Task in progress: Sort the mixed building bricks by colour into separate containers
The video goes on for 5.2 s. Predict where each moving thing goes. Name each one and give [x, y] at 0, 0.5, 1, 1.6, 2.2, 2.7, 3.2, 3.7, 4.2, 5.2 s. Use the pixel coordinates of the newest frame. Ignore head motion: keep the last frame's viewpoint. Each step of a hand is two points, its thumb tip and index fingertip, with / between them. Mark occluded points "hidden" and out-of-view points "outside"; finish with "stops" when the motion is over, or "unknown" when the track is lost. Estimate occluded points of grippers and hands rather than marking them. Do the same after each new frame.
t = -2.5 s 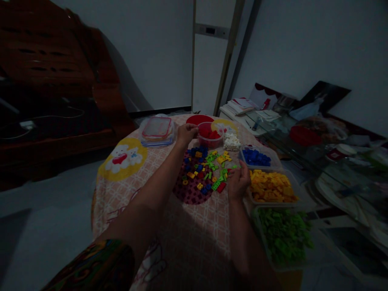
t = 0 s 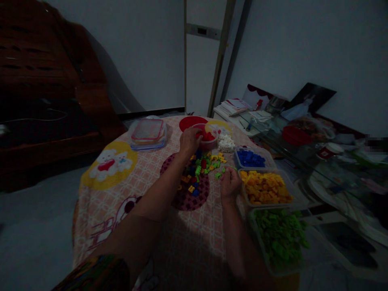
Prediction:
small red brick: [204, 164] [204, 164] [201, 153] [198, 140] hidden hidden hidden hidden hidden hidden
small red brick: hidden hidden hidden hidden hidden hidden hidden [195, 167] [190, 154] hidden
left hand: [201, 137]/[202, 134] [198, 144]/[201, 143] [204, 166]/[208, 161] [197, 143]/[197, 138] [196, 166]/[194, 167] [199, 166]/[204, 165] [196, 185]/[202, 180] [196, 167]/[201, 165] [191, 154]/[193, 154] [198, 133]/[202, 126]

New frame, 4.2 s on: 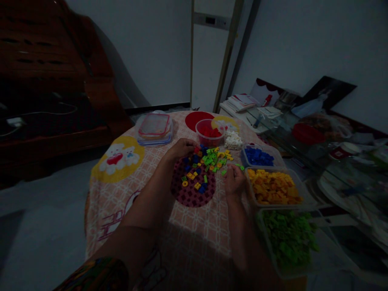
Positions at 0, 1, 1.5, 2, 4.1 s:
left hand: [198, 150]/[200, 150] [205, 129]/[209, 121] [202, 148]/[205, 145] [205, 155]/[210, 152] [207, 151]/[210, 149]
right hand: [231, 167]/[225, 167] [230, 167]/[226, 167] [241, 166]/[234, 167] [240, 166]/[233, 168] [233, 188]/[229, 198]

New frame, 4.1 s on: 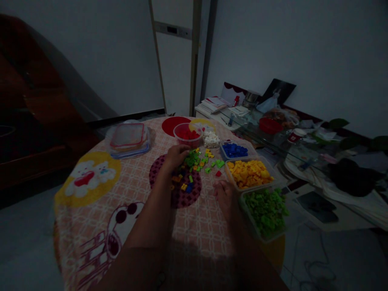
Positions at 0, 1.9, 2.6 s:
left hand: [188, 153]/[190, 151] [181, 158]/[180, 156] [183, 158]/[182, 157]

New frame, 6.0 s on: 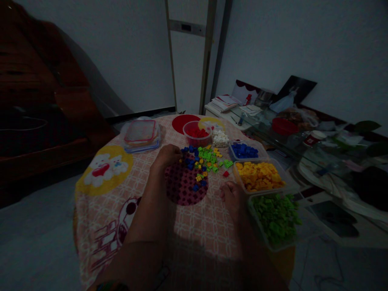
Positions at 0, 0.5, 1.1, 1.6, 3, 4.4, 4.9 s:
small yellow brick: [180, 161] [198, 163] [224, 165] hidden hidden hidden hidden
left hand: [180, 157]/[182, 159] [181, 162]/[181, 162] [222, 167]/[224, 165] [237, 167]/[242, 164] [209, 165]/[211, 164] [216, 154]/[217, 148] [215, 163]/[218, 163]

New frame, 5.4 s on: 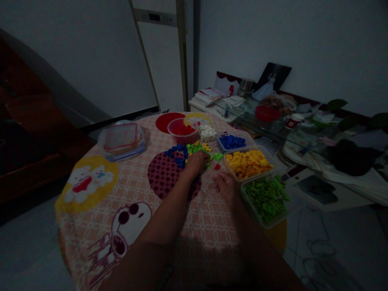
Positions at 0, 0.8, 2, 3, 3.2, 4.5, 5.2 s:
left hand: [208, 160]/[208, 161] [225, 154]/[226, 153] [198, 171]/[199, 169] [191, 160]/[193, 158] [190, 159]/[192, 157] [208, 155]/[209, 153] [215, 155]/[214, 152]

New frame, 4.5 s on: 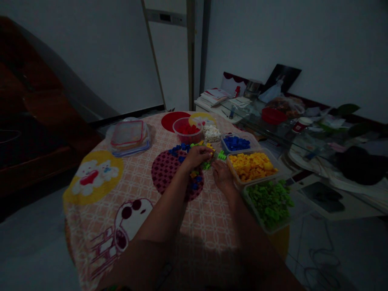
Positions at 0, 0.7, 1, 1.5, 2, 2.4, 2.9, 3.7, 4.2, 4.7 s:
left hand: [212, 155]/[213, 153] [219, 155]/[218, 153] [228, 159]/[232, 151] [202, 148]/[203, 145] [197, 150]/[198, 149] [189, 145]/[189, 144] [187, 145]/[187, 145] [184, 146]/[185, 145] stops
right hand: [214, 171]/[208, 164] [213, 175]/[215, 180] [213, 175]/[215, 180] [213, 175]/[216, 182] [223, 174]/[219, 173] [235, 164]/[227, 159] [240, 166]/[235, 160] [242, 164]/[235, 158] [248, 161]/[245, 163] [252, 160]/[252, 154]

